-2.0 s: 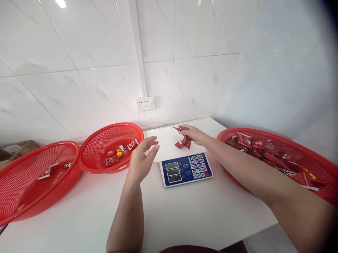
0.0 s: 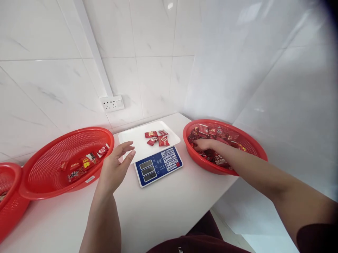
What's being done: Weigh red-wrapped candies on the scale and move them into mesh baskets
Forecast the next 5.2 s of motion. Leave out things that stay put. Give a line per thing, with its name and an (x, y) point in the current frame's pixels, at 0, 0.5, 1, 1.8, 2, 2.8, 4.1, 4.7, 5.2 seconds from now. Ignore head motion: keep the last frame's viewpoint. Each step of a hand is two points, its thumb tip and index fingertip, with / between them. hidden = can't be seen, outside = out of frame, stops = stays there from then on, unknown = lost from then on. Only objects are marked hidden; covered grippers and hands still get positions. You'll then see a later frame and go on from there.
red candy packet with white edge: hidden hidden hidden (186, 148) (186, 166) (177, 171) (150, 149) stops
left hand: (134, 150)/(132, 142) (136, 151)/(133, 143) (138, 152)/(135, 144) (128, 150)/(127, 142) (138, 152)/(138, 155) (163, 160)/(163, 167) (112, 145)/(108, 136) (132, 145)/(131, 141) (134, 146)/(131, 142)

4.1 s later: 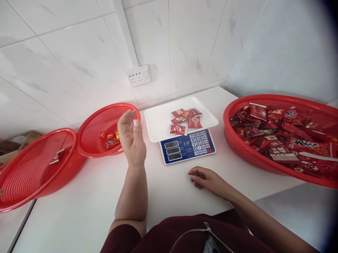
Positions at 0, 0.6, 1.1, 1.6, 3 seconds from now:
left hand: (137, 121)/(132, 110) (158, 123)/(157, 118) (160, 124)/(157, 120) stops

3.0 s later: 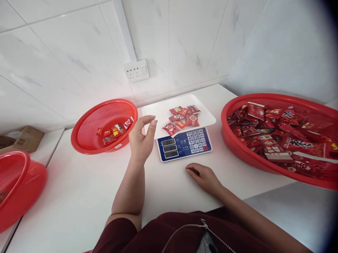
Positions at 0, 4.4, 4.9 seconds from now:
red mesh basket: (105, 126) (41, 148) (39, 148)
left hand: (154, 121)/(154, 118) (83, 138)/(74, 138) (87, 136)/(78, 130)

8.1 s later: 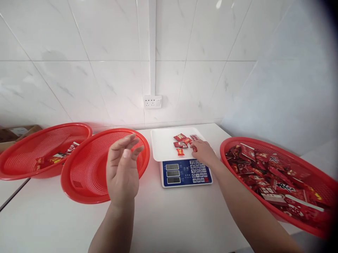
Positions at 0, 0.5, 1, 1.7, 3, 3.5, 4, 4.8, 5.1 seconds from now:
handful of red-wrapped candies: (189, 140) (187, 140) (185, 139) (177, 138) (111, 148) (130, 160) (154, 176) stops
left hand: (127, 150)/(129, 141) (91, 166)/(86, 161) (97, 169)/(97, 165) (103, 166)/(102, 163) (113, 166)/(115, 162) unknown
right hand: (195, 152)/(190, 149) (159, 146)/(158, 137) (180, 147)/(175, 147) (174, 136)/(178, 130) (123, 153)/(122, 139) (229, 150)/(225, 146) (233, 169)/(229, 164) (229, 165)/(225, 154) (244, 166)/(240, 163)

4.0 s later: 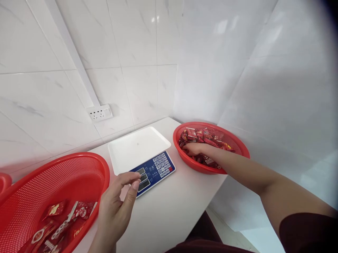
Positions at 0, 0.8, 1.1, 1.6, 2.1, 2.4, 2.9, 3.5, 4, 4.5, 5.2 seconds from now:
bunch of red candy packets: hidden hidden hidden hidden hidden (188, 135) (187, 134) (148, 176) (127, 173) (116, 175) (164, 221)
flat red candy packet: hidden hidden hidden hidden hidden hidden hidden (154, 179) (144, 152) stops
left hand: (135, 184)/(137, 176) (136, 178)/(136, 173) (136, 178)/(138, 174) (139, 177)/(140, 173) (138, 175)/(140, 171) (138, 176)/(139, 171) (148, 172)/(151, 164) (142, 165)/(147, 166) (120, 163)/(123, 162) (108, 164)/(112, 162) (165, 208)/(170, 201)
right hand: (186, 152)/(183, 149) (183, 150)/(179, 142) (191, 147)/(189, 145) (184, 155)/(178, 143) (189, 143)/(185, 144) (189, 137)/(186, 137) (185, 131)/(185, 131) (145, 169)/(142, 167) (141, 144)/(142, 142) (147, 143)/(145, 138) (169, 204)/(171, 209)

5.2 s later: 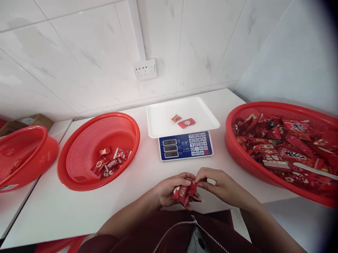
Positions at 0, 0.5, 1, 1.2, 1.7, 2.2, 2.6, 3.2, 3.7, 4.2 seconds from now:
bunch of red candy packets: (186, 193) (174, 183) (177, 186) (178, 191) (180, 190) (180, 185) (181, 175) (186, 176) (184, 123) (184, 123)
red patterned candy packet: (192, 188) (174, 123) (167, 120) stops
dark red wrapped candy: hidden hidden hidden hidden (188, 170) (185, 123) (175, 122) stops
left hand: (191, 183)/(196, 179) (176, 173)/(182, 167) (179, 166)/(184, 169) (180, 168)/(185, 173) (183, 172)/(187, 178) (183, 176)/(185, 169) (186, 183)/(176, 156) (189, 180)/(184, 171) (184, 173)/(185, 168) (194, 186)/(192, 184)
right hand: (196, 183)/(196, 187) (189, 135)/(185, 131) (183, 199)/(173, 177) (183, 202)/(173, 190) (190, 167)/(192, 175) (191, 139)/(183, 138) (186, 173)/(180, 167) (187, 172)/(191, 176) (187, 140)/(181, 141) (185, 160)/(179, 150)

